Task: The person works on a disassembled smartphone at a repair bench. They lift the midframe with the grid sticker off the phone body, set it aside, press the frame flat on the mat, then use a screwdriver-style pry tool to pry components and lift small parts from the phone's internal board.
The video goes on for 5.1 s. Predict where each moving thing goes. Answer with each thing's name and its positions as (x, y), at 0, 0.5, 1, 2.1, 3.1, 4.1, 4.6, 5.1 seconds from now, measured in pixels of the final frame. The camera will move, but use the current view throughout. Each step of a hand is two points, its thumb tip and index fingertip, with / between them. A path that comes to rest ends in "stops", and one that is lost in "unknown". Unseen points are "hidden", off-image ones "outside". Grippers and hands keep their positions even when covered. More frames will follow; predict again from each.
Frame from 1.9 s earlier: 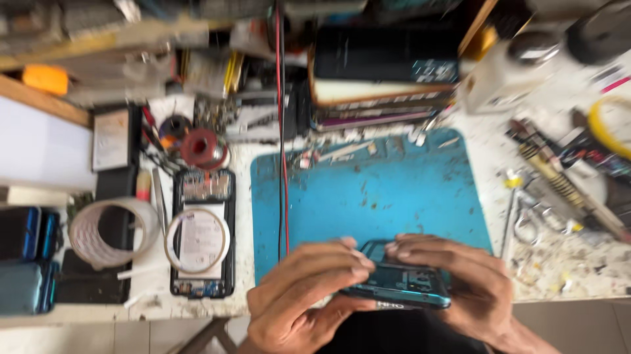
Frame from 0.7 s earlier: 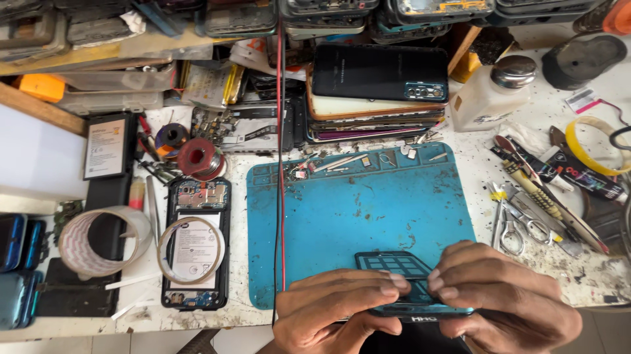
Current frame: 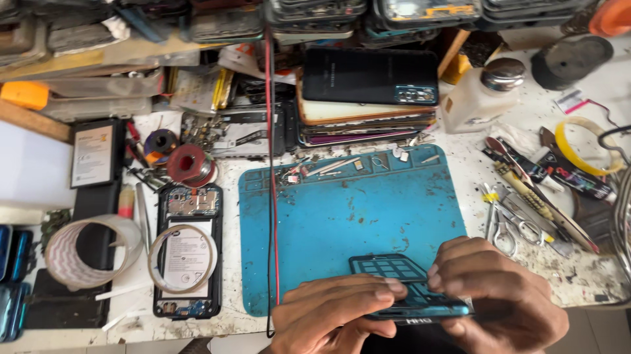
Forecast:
teal smartphone with exposed back and grid sticker: (404, 287) (387, 275) (393, 280) (400, 291) (403, 279) (346, 289) (347, 297) (340, 305)
left hand: (389, 307)/(386, 287) (394, 295)/(383, 288) (388, 295)/(374, 287) (427, 342)/(405, 322) (429, 334)/(418, 309) outside/(348, 341) (359, 349)/(340, 337) outside/(338, 322)
right hand: (441, 322)/(456, 282) (398, 322)/(409, 288) (404, 320)/(423, 283) (442, 351)/(444, 317) (449, 334)/(447, 311) (357, 349)/(361, 324) (355, 345)/(355, 322) (351, 343)/(354, 310)

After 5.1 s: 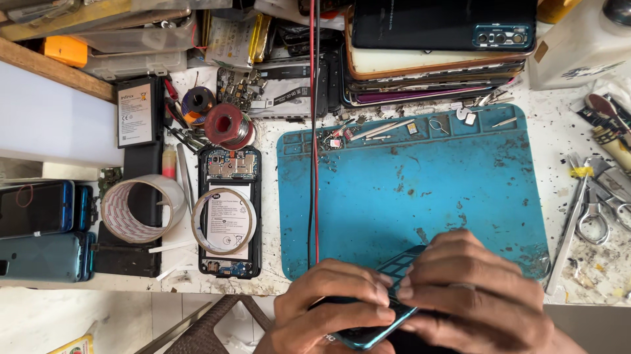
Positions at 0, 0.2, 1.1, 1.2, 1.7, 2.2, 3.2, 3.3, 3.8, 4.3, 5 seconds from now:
teal smartphone with exposed back and grid sticker: (390, 289) (396, 287) (391, 282) (390, 281) (388, 287) (389, 306) (396, 308) (399, 307) (408, 293) (413, 284) (411, 286)
left hand: (407, 342)/(390, 309) (410, 338)/(395, 308) (398, 323)/(381, 302) (395, 323)/(378, 304) (375, 331)/(363, 310) (337, 343)/(337, 332) (310, 332)/(314, 327) (311, 333)/(316, 325) (412, 339)/(394, 316) (414, 323)/(400, 297) (421, 331)/(409, 303)
right hand: (402, 330)/(408, 297) (412, 326)/(414, 299) (410, 305)/(414, 289) (411, 309)/(415, 291) (421, 303)/(429, 286) (457, 339)/(462, 317) (488, 338)/(491, 313) (485, 334)/(491, 311) (455, 335)/(460, 306) (431, 301)/(439, 288) (430, 305)/(424, 313)

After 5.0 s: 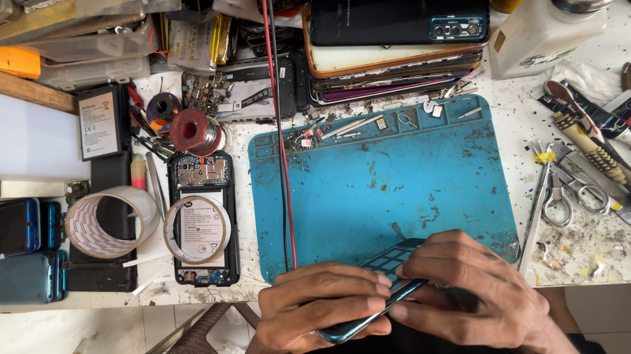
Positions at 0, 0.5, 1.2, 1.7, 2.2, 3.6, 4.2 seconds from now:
teal smartphone with exposed back and grid sticker: (383, 280) (384, 285) (387, 290) (385, 288) (388, 285) (423, 289) (418, 291)
left hand: (394, 325)/(379, 298) (399, 341)/(384, 318) outside (390, 349)/(375, 336) (380, 338)/(356, 322) outside/(420, 335) (429, 352)/(424, 327)
right hand: (403, 297)/(394, 306) (407, 302)/(413, 281) (418, 340)/(417, 326) (399, 309)/(408, 288) (423, 288)/(433, 268) outside/(482, 329) outside/(459, 323)

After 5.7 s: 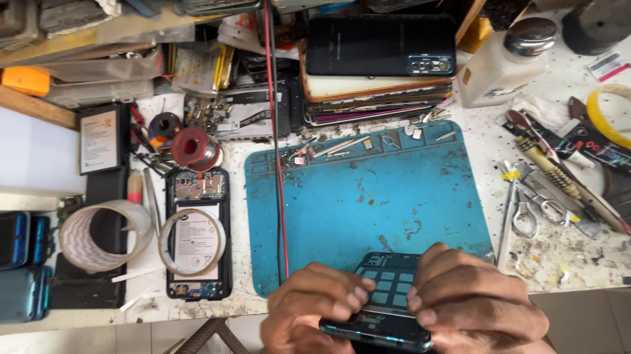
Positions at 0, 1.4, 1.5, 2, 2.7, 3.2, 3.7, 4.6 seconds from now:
teal smartphone with exposed back and grid sticker: (386, 297) (359, 291) (360, 290) (354, 298) (354, 300) (356, 317) (351, 318) (342, 324)
left hand: (347, 346)/(347, 302) outside/(355, 335) (368, 349)/(352, 333) (355, 346)/(329, 330) (334, 351)/(313, 332) (313, 353)/(292, 327) (374, 337)/(350, 311) (361, 343)/(328, 321)
right hand: (428, 341)/(430, 318) (378, 326)/(381, 305) (376, 326)/(380, 308) (377, 315)/(381, 301) (384, 307)/(388, 288) (412, 328)/(407, 301) (395, 317)/(400, 290) (407, 333)/(409, 304)

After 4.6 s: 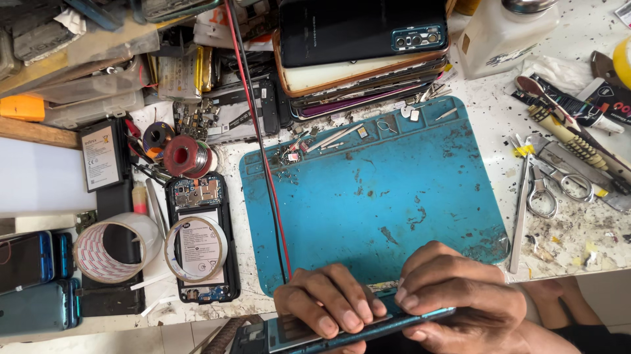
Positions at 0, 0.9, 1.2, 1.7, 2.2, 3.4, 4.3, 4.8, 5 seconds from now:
teal smartphone with exposed back and grid sticker: (345, 325) (330, 328) (327, 331) (328, 318) (326, 324) (315, 325) (352, 322) (445, 311) (418, 278)
left hand: (367, 341)/(330, 322) (354, 344)/(319, 330) (351, 342)/(316, 329) (349, 338)/(325, 318) (343, 338)/(312, 324) (299, 342)/(285, 328) (388, 344)/(382, 340) (359, 269)/(433, 254) (397, 308)/(423, 279)
right hand: (413, 331)/(414, 301) (415, 331)/(422, 310) (416, 336)/(416, 307) (413, 329)/(421, 305) (421, 334)/(426, 310) (419, 353)/(426, 331) (416, 333)/(419, 311) (507, 314)/(505, 321) (475, 285)/(498, 288)

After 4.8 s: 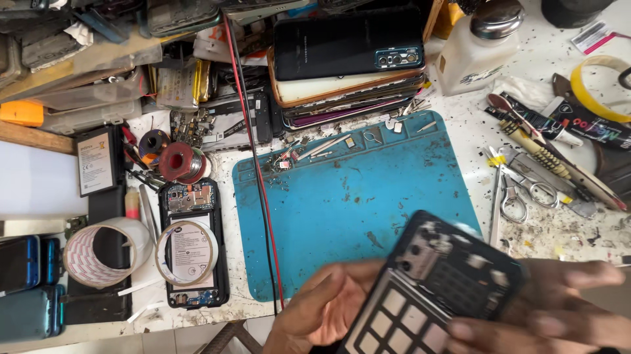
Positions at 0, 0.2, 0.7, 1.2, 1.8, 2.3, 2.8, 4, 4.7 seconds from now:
teal smartphone with exposed back and grid sticker: (424, 310) (399, 278) (393, 258) (403, 267) (407, 273) (389, 258) (399, 245) (413, 216) (423, 298)
left hand: (343, 266)/(413, 255) (378, 306)/(404, 280) (388, 293)/(397, 265) (396, 304)/(400, 266) (396, 310)/(403, 279) (391, 294)/(396, 263) (395, 299)/(401, 232) (394, 263)/(404, 239) (398, 281)/(391, 263)
right hand: (483, 314)/(481, 319) (452, 285)/(472, 285) (412, 275)/(437, 190) (406, 259)/(439, 174) (435, 239)/(463, 167) (447, 237)/(470, 170) (482, 333)/(466, 313) (434, 237)/(437, 211) (427, 285)/(429, 245)

